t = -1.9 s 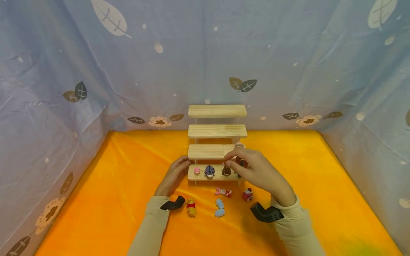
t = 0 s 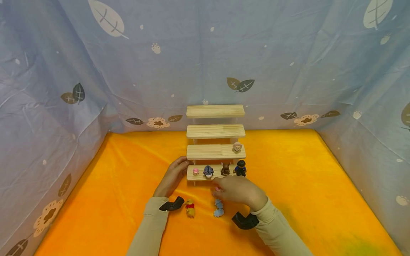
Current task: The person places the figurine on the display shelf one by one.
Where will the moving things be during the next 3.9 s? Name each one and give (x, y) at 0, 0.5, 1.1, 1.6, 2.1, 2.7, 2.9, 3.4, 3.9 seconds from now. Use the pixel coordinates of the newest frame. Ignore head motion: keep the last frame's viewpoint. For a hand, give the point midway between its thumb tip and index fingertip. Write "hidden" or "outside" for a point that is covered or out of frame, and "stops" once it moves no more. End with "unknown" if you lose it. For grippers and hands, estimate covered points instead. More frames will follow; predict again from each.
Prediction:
pink Piglet figurine: (218, 189) (217, 191) (216, 195) (217, 199) (216, 200) (218, 202) (217, 202) (216, 203) (213, 197)
right hand: (215, 194) (214, 198) (218, 200) (220, 206) (221, 207) (221, 207) (222, 206) (214, 204) (208, 196)

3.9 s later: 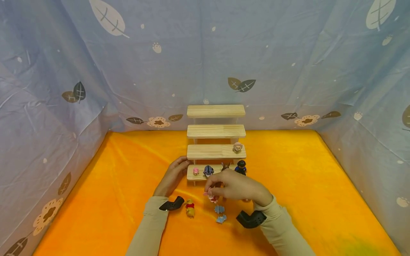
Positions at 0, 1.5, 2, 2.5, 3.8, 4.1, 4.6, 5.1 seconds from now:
pink Piglet figurine: (213, 197) (220, 167) (220, 157) (222, 149) (220, 144) stops
right hand: (208, 196) (221, 163) (222, 152) (224, 145) (225, 139) stops

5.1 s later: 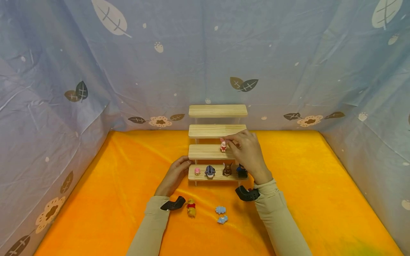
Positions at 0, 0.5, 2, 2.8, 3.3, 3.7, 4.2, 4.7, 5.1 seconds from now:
right hand: (226, 141) (226, 141) (191, 178) (189, 207) (190, 214) (196, 213) (198, 214) stops

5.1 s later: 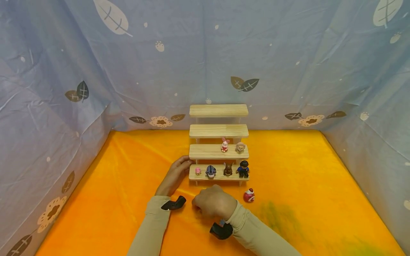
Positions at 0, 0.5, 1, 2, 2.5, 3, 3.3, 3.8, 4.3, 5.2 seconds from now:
Winnie the Pooh figurine: (195, 208) (199, 207) (200, 197) (203, 173) (209, 161) (210, 151) (208, 143) (209, 136) (207, 141) (208, 145)
right hand: (201, 214) (200, 214) (197, 203) (200, 175) (208, 159) (208, 150) (206, 143) (206, 137) (205, 141) (205, 146)

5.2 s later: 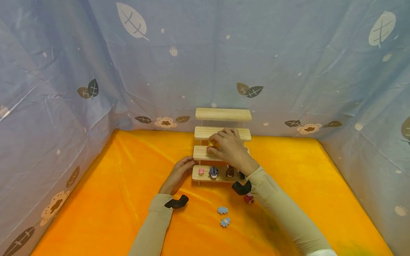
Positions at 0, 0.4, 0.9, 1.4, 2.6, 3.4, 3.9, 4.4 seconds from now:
right hand: (210, 147) (210, 148) (218, 139) (234, 139) (234, 145) (227, 186) (220, 201) (218, 207)

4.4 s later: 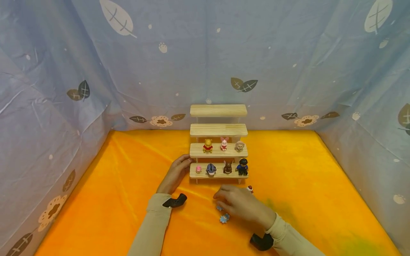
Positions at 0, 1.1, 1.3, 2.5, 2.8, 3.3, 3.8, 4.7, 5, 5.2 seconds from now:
small light blue figurine: (220, 207) (221, 205) (219, 201) (220, 187) (220, 187) (226, 173) (230, 156) (241, 123) (243, 116) (244, 115)
right hand: (216, 205) (219, 211) (216, 205) (221, 188) (222, 187) (227, 174) (232, 157) (243, 122) (245, 116) (245, 115)

